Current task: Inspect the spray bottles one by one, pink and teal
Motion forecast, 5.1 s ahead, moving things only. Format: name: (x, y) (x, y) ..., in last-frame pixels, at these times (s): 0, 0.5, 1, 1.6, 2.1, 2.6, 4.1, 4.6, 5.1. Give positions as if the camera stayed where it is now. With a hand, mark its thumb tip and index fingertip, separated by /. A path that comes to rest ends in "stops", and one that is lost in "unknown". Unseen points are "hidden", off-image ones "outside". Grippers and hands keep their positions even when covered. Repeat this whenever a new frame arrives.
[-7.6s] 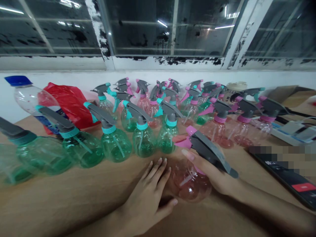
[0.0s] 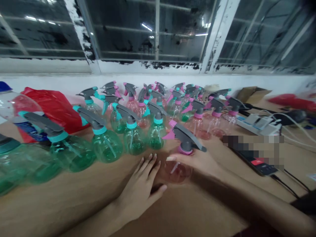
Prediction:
pink spray bottle: (180, 161) (189, 155) (182, 131) (177, 123) stops
pink spray bottle: (197, 124) (197, 124) (197, 124) (197, 124) (191, 122) (205, 141) hidden (197, 178) hidden
left hand: (165, 187)/(160, 163) (165, 182)/(161, 163) (171, 183)/(171, 165) (175, 181)/(178, 164) (185, 180)/(191, 165) (194, 171)/(190, 148) (164, 191)/(162, 162) (166, 191)/(162, 165) (167, 190)/(163, 166)
right hand: (169, 156)/(175, 155) (183, 164)/(188, 144) (178, 132)/(184, 122) (180, 126)/(183, 116) (190, 119)/(197, 112) (203, 141)/(208, 129) unknown

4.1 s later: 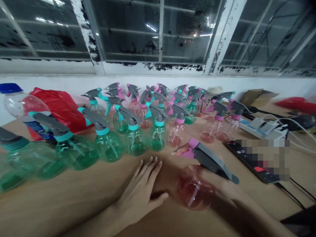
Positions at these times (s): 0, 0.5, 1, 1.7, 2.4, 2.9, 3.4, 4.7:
pink spray bottle: hidden (196, 182) hidden hidden (177, 157) (179, 161) stops
left hand: (164, 193)/(163, 164) (166, 193)/(163, 166) (166, 191)/(163, 168) (165, 193)/(163, 169) stops

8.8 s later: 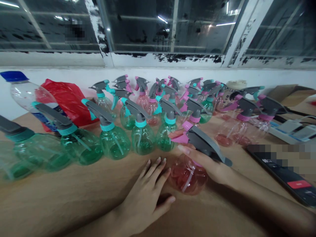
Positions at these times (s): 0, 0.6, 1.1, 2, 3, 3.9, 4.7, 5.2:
pink spray bottle: hidden (192, 166) (192, 166) hidden (213, 128) stops
pink spray bottle: (240, 127) (240, 127) (240, 127) (240, 127) (240, 127) (237, 123) (228, 198) (196, 200)
left hand: (173, 199)/(171, 172) (173, 199)/(171, 172) (173, 199)/(171, 172) (172, 195)/(170, 170) (169, 192)/(172, 167) (186, 187)/(189, 169) (213, 216)/(205, 170) (177, 227)/(173, 172)

